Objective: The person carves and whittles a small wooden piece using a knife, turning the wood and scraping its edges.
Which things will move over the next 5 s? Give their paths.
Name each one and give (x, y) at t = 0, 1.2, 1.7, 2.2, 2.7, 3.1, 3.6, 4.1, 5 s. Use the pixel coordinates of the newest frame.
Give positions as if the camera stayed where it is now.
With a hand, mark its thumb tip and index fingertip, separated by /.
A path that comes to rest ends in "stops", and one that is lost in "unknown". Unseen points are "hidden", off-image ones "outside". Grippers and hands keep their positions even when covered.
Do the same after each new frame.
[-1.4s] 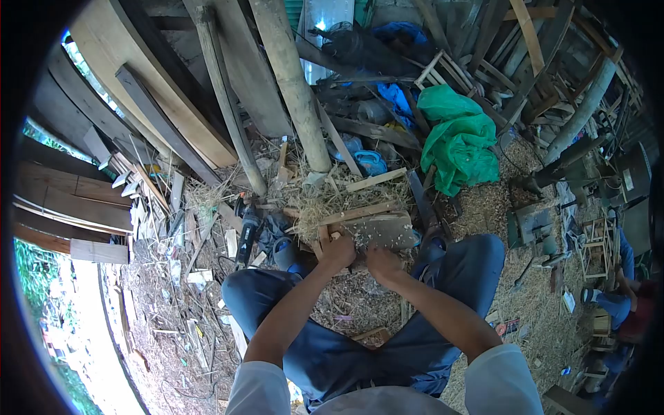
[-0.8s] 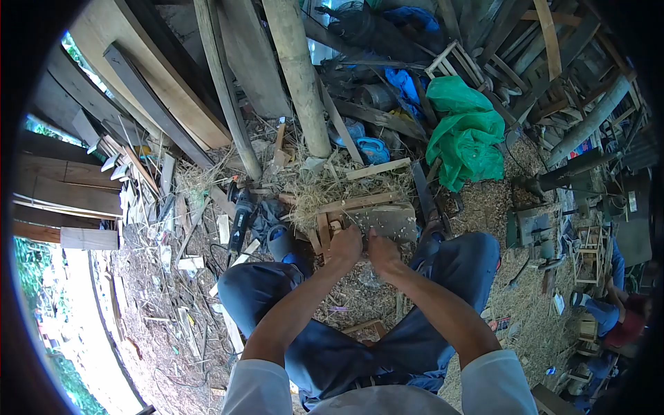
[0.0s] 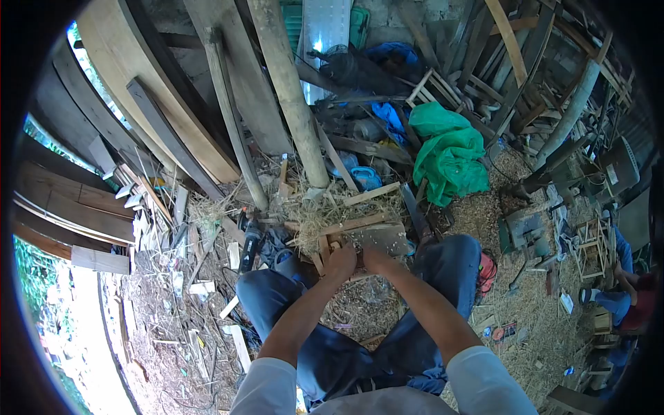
knife with dark handle: (359, 250) (358, 251) (362, 253) (361, 261) (362, 264) (361, 259) (357, 255) (362, 257) (354, 254)

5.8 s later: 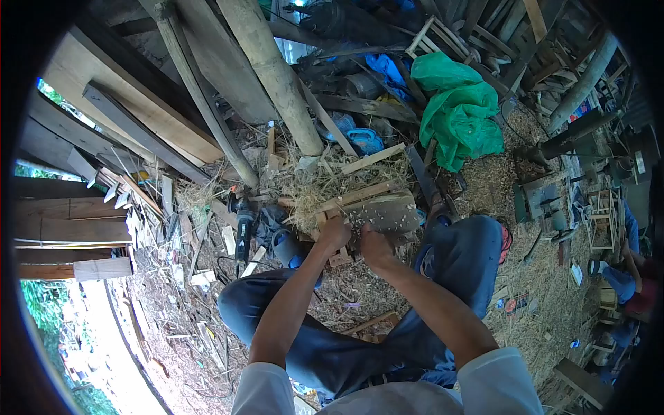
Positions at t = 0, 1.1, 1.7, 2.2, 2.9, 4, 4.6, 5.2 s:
small pale wooden piece: hidden hidden hidden (350, 221) (299, 210) (331, 197) (310, 201) (327, 213)
knife with dark handle: (356, 229) (361, 241) (360, 230) (367, 206) (364, 171) (351, 162) (358, 180) (367, 184)
left hand: (349, 226)/(341, 226) (349, 235)/(346, 233) (347, 230)/(345, 231) (354, 222)/(346, 218) (277, 186)/(309, 204) (338, 207)/(336, 198) (312, 195)/(309, 189) (330, 207)/(331, 202)
right hand: (367, 240)/(369, 235) (376, 249)/(378, 238) (370, 238)/(372, 229) (386, 217)/(389, 215) (354, 185)/(355, 177) (352, 197)/(353, 184) (351, 191)/(352, 182) (364, 195)/(367, 184)

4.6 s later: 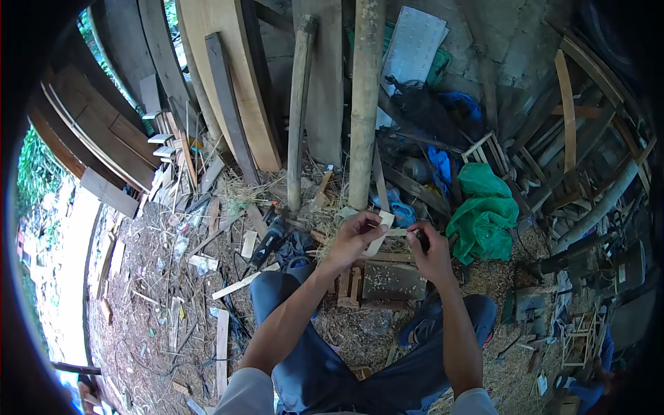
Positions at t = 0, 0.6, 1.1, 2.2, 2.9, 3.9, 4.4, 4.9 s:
small pale wooden piece: (379, 232) (379, 248) (365, 257) (374, 280) hidden hidden (377, 284) hidden
knife with dark handle: (418, 230) (416, 238) (378, 302) (390, 295) (382, 290) (381, 288) (379, 281) (382, 290)
left hand: (383, 228)/(381, 224) (385, 244)/(384, 242) (367, 259)/(361, 258) (375, 284)/(374, 277) (371, 291)/(368, 284) stops
right hand: (411, 236)/(413, 230) (414, 244)/(415, 239) (386, 305)/(389, 304) (397, 296)/(399, 299) (391, 307)/(395, 300) (388, 303)/(390, 299) (386, 295)/(389, 292) (390, 305)/(393, 298)

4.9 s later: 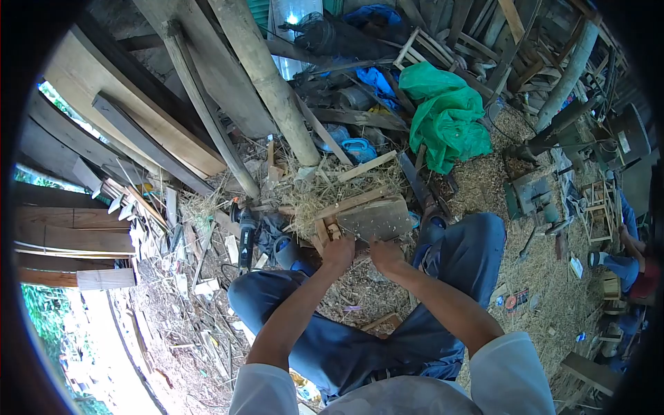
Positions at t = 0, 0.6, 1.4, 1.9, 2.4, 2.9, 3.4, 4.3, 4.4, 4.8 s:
small pale wooden piece: hidden hidden hidden (345, 226) (330, 189) (330, 181) (317, 197) (328, 183) (329, 180) (297, 204)
knife with dark handle: (362, 241) (355, 232) (361, 232) (367, 227) (340, 191) (344, 184) (343, 185) (339, 189) stops
left hand: (349, 244)/(347, 241) (352, 241)/(348, 241) (353, 237)/(350, 237) (344, 229)/(337, 224) (336, 199)/(330, 192) (336, 190)/(335, 179) (312, 210)/(321, 206) (331, 198)/(323, 184) (331, 195)/(324, 181) (309, 214)/(305, 211)
right hand: (377, 252)/(377, 243) (365, 236)/(374, 241) (373, 242)/(375, 240) (370, 228)/(376, 226) (365, 190)/(366, 183) (363, 180)/(360, 171) (410, 151)/(416, 151) (361, 176)/(360, 172) (363, 173)/(363, 169) (399, 147)/(404, 145)

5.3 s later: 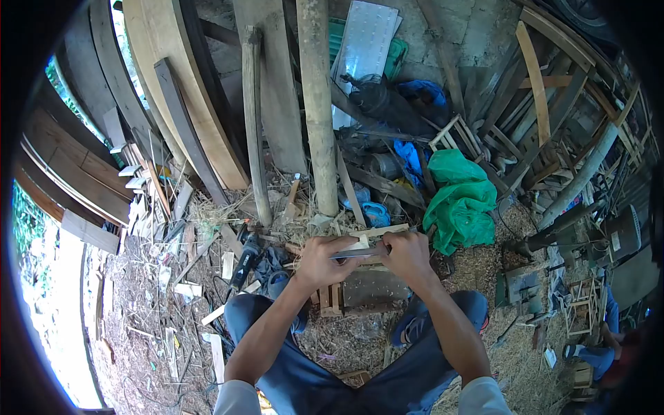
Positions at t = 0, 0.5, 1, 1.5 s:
small pale wooden piece: (358, 246) (339, 246) (355, 252) (356, 248)
knife with dark handle: (364, 252) (413, 214) (360, 237) (356, 238)
left hand: (359, 255)/(354, 243) (357, 257)/(349, 253) (350, 237)/(367, 254) (362, 243)/(365, 255)
right hand: (383, 246)/(387, 244) (414, 216)/(418, 214) (379, 241)/(385, 237) (385, 238)/(386, 239)

